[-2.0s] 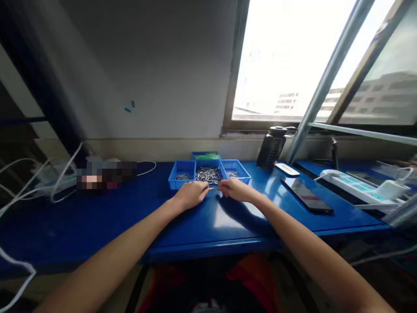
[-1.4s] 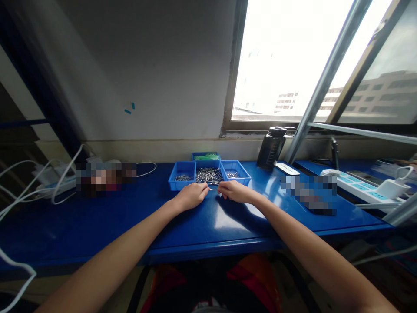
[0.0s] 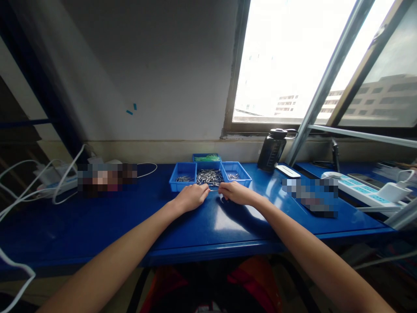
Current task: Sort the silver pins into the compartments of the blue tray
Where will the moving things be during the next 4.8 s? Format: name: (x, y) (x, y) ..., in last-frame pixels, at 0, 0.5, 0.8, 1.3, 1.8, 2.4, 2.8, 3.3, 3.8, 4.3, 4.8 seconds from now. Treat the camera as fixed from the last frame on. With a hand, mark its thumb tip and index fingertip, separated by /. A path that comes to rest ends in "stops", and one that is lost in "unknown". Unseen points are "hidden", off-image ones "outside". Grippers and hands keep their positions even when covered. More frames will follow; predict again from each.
left hand: (210, 191)/(206, 193) (209, 195)/(210, 195) (214, 196)/(217, 195) (212, 191)/(211, 192) (211, 196)/(211, 198) (215, 194)/(218, 191) (213, 189)/(213, 188) (207, 194)/(204, 187) (207, 194)/(203, 190) (208, 194)/(203, 192) (207, 194)/(205, 186)
right hand: (219, 190)/(223, 197) (220, 196)/(220, 196) (218, 197)/(220, 198) (220, 191)/(220, 191) (216, 197)/(215, 194) (218, 193)/(218, 197) (219, 189)/(219, 190) (237, 170)/(237, 171) (223, 181)/(222, 182) (220, 194)/(218, 195) (220, 196)/(218, 196)

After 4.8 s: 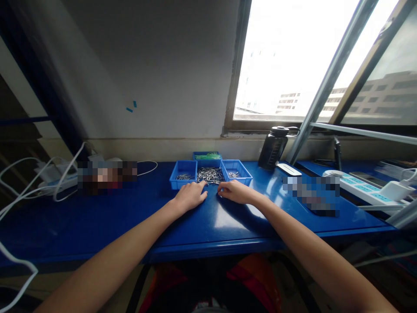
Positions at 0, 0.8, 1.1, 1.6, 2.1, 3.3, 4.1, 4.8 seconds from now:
left hand: (208, 192)/(206, 185) (208, 193)/(205, 193) (213, 196)/(212, 195) (212, 191)/(210, 191) (213, 193)/(215, 192) (214, 190)/(213, 191) (212, 196)/(212, 194) (210, 191)/(208, 195)

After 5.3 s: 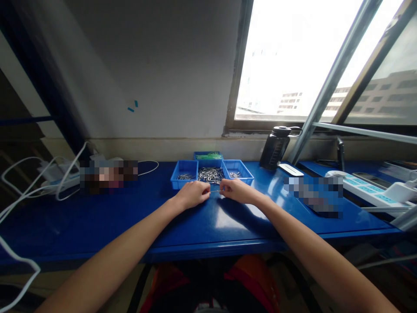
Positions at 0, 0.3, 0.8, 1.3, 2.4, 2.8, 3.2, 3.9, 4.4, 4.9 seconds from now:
left hand: (209, 194)/(208, 196) (215, 190)/(214, 190) (215, 195)/(216, 194) (212, 194)/(211, 192) (216, 191)/(218, 190) (214, 194)/(216, 191) stops

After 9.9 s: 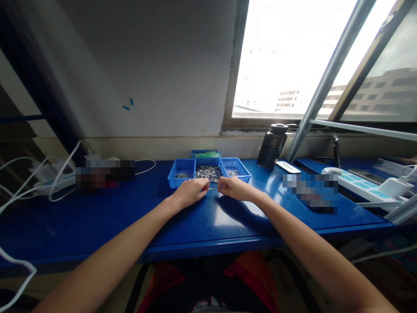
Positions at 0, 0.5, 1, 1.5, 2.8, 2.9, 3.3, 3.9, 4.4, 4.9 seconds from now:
left hand: (206, 190)/(208, 191) (214, 191)/(215, 188) (210, 188)/(210, 188) (210, 187)/(208, 188) (208, 190)/(208, 182) (208, 190)/(208, 183) (207, 189)/(207, 184) (202, 189)/(199, 190) (208, 192)/(206, 193) (206, 192)/(208, 191)

